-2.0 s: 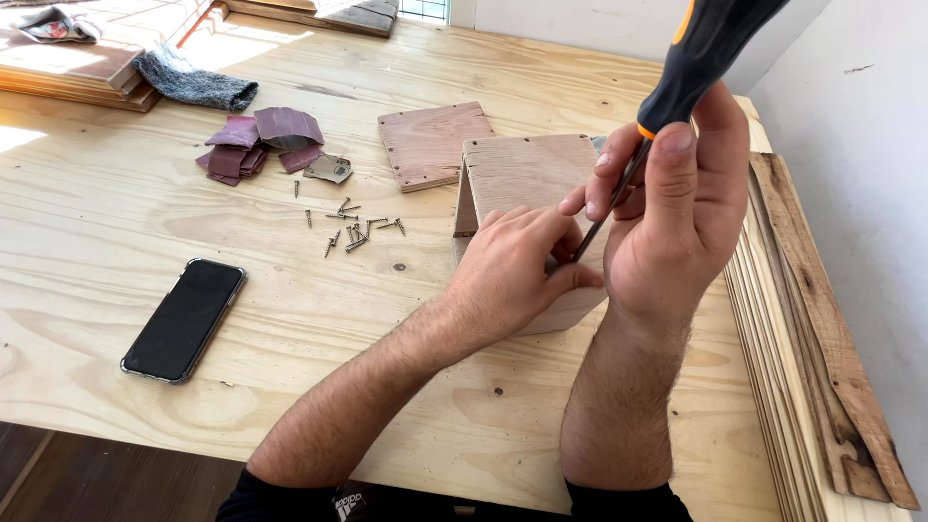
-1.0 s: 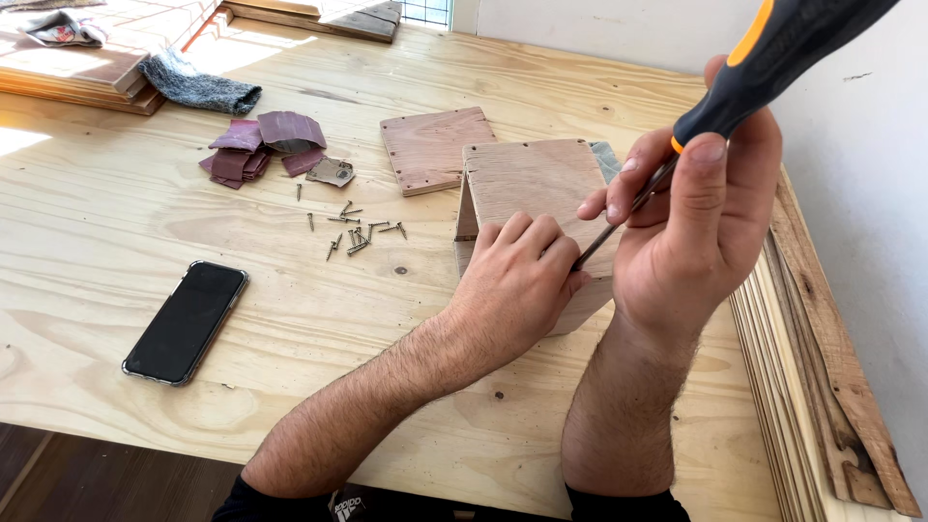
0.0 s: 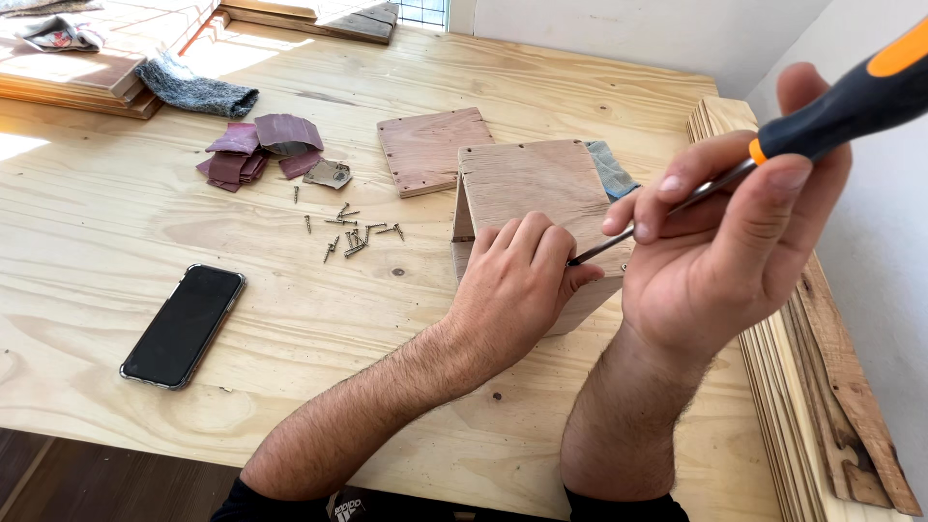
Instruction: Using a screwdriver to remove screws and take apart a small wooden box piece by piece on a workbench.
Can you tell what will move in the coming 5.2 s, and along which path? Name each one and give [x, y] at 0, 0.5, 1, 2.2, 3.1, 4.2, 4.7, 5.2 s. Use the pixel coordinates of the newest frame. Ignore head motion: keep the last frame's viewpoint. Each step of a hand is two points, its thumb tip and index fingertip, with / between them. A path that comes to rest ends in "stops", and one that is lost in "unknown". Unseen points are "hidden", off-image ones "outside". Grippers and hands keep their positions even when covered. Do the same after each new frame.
black and orange screwdriver: [768, 146] [843, 158] [727, 167] [915, 248] [829, 244] [802, 224] [900, 213] outside
small wooden box: [534, 236] [531, 247] [531, 247] [549, 282] [562, 287] [551, 280] stops
small metal screw: hidden [626, 284] [626, 284] [626, 284] [653, 311] hidden hidden hidden
left hand: [601, 268]/[558, 262] [478, 172]/[462, 178] [389, 210]/[370, 216] [485, 323]/[485, 280] [663, 315]/[672, 313] [647, 332]/[622, 317] [651, 322]/[618, 314] [643, 325]/[622, 318]
right hand: [796, 166]/[794, 79] [887, 193]/[768, 222] [774, 143]/[788, 73] outside [871, 266]/outside [769, 220]/[811, 122] [882, 209]/[902, 120] outside

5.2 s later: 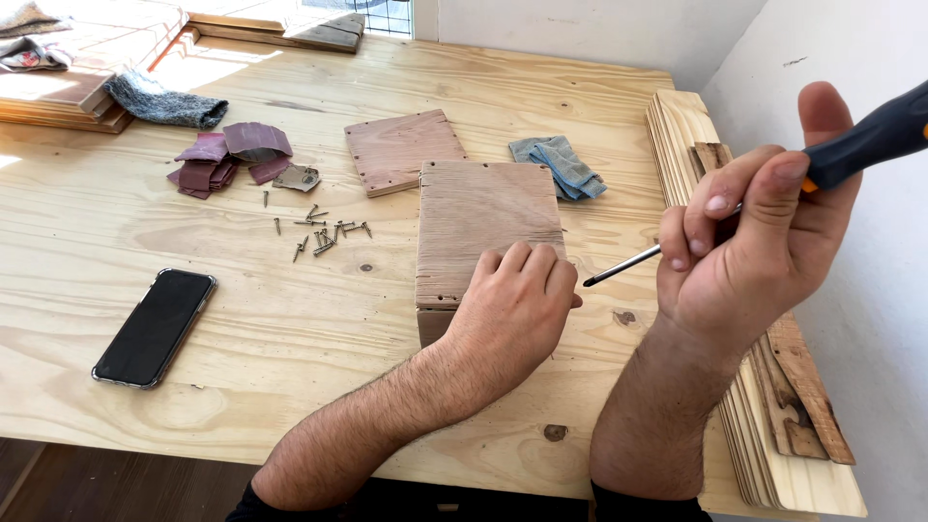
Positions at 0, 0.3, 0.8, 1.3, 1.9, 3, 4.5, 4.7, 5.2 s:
black and orange screwdriver: [815, 171] [817, 170] [782, 163] [745, 159] [709, 164] [744, 161] [729, 169] [737, 175] [734, 185]
small wooden box: [489, 258] [490, 259] [489, 260] [478, 270] [478, 270] [478, 270] [478, 270] [478, 270] [492, 277]
square plywood panel with screw holes: [490, 226] [490, 226] [490, 226] [490, 226] [490, 226] [370, 148] [377, 154] stops
small metal screw: hidden hidden hidden hidden [316, 258] [346, 263] stops
left hand: [577, 296]/[557, 290] [586, 280]/[553, 287] [590, 273]/[554, 286] [579, 259]/[541, 259] [341, 251]/[333, 258] [347, 168]/[329, 163] [385, 200]/[364, 179] [406, 310]/[423, 295] [459, 371]/[470, 348]
right hand: [800, 157]/[817, 94] [800, 156]/[811, 98] [761, 147]/[767, 101] [722, 141]/[723, 107] [681, 148]/[686, 114] [718, 144]/[721, 116] [700, 151]/[706, 128] [710, 152]/[714, 127] [705, 165]/[710, 138]

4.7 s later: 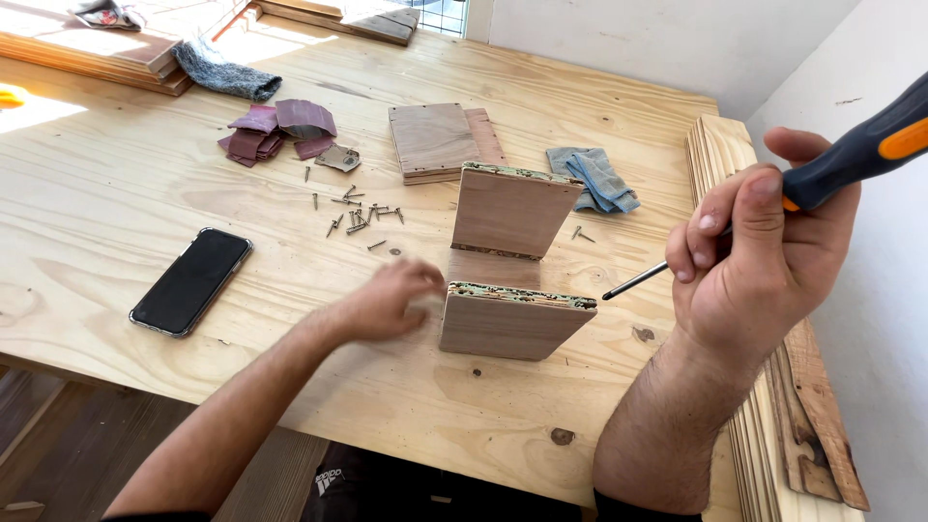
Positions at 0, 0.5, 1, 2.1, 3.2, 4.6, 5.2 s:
black and orange screwdriver: [795, 191] [792, 200] [823, 210] [795, 199] [666, 176] [608, 153] [593, 161]
small wooden box: [510, 267] [529, 268] [548, 218] [508, 205] [539, 251] [509, 229] [506, 235]
left hand: [430, 296]/[448, 284] [476, 361]/[488, 341] [492, 266]/[511, 263] [454, 156]/[468, 167] [553, 285]/[566, 276] [540, 275]/[546, 285] [544, 293]/[531, 286]
right hand: [771, 166]/[777, 144] [766, 177]/[772, 153] [798, 188]/[802, 164] [770, 175]/[773, 156] [694, 174]/[658, 132] [611, 145]/[592, 123] [645, 154]/[564, 150]

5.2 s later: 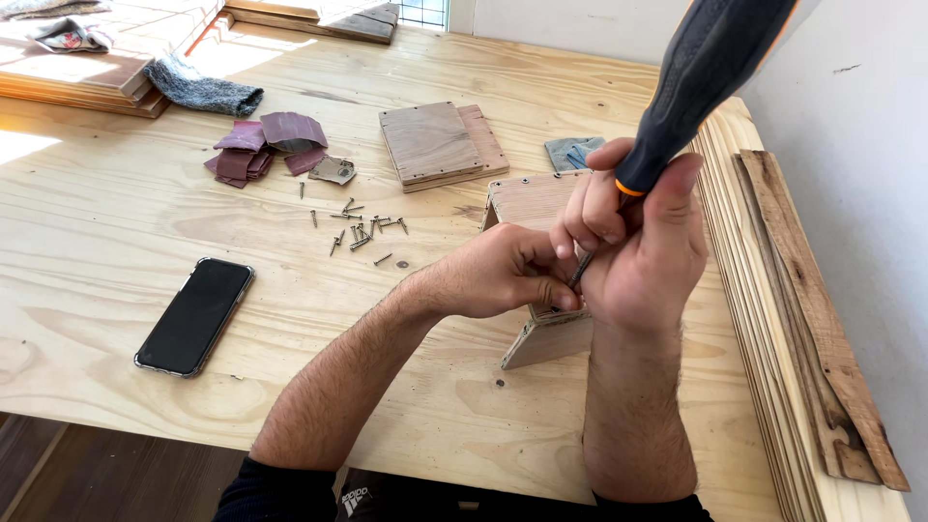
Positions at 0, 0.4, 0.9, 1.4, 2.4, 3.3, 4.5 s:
black and orange screwdriver: [634, 178] [649, 184] [646, 182] [651, 185] [663, 182] [659, 158] [897, 147]
small wooden box: [548, 268] [550, 267] [551, 268] [548, 267] [552, 266] [553, 264] [574, 268]
left hand: [573, 307]/[558, 300] [578, 314]/[570, 285] [582, 310]/[564, 293] [578, 309]/[570, 296] [582, 299]/[584, 298] [571, 307]/[578, 298] [519, 248]/[490, 243]
right hand: [696, 171]/[597, 167] [715, 175]/[604, 169] [705, 176]/[680, 152] [719, 177]/[597, 166] [727, 187]/[639, 123] [667, 177]/[669, 98] [918, 178]/outside

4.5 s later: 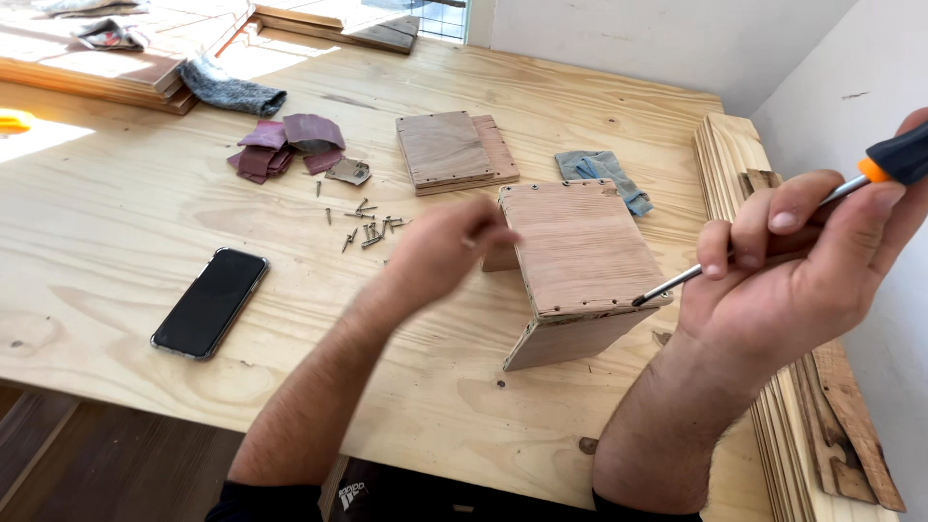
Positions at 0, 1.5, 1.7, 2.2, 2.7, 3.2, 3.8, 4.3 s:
black and orange screwdriver: [880, 164] [803, 213] [808, 214] [771, 206] [795, 196] [787, 206] [733, 193] [726, 186]
small wooden box: [577, 273] [551, 281] [552, 273] [550, 271] [550, 270] [566, 269] [553, 262] [550, 262]
left hand: [525, 251]/[497, 245] [497, 293]/[498, 265] [492, 287]/[493, 258] [486, 290]/[488, 257] [485, 293]/[486, 262] [490, 268]/[496, 247] [643, 302]/[644, 309] [645, 311]/[614, 281]
right hand: [897, 192]/outside [864, 202]/[796, 154] [866, 207]/[796, 155] [824, 202]/[769, 149] [797, 187]/[760, 171] [771, 186]/[777, 180] [735, 194]/[700, 154] [705, 194]/[721, 156]

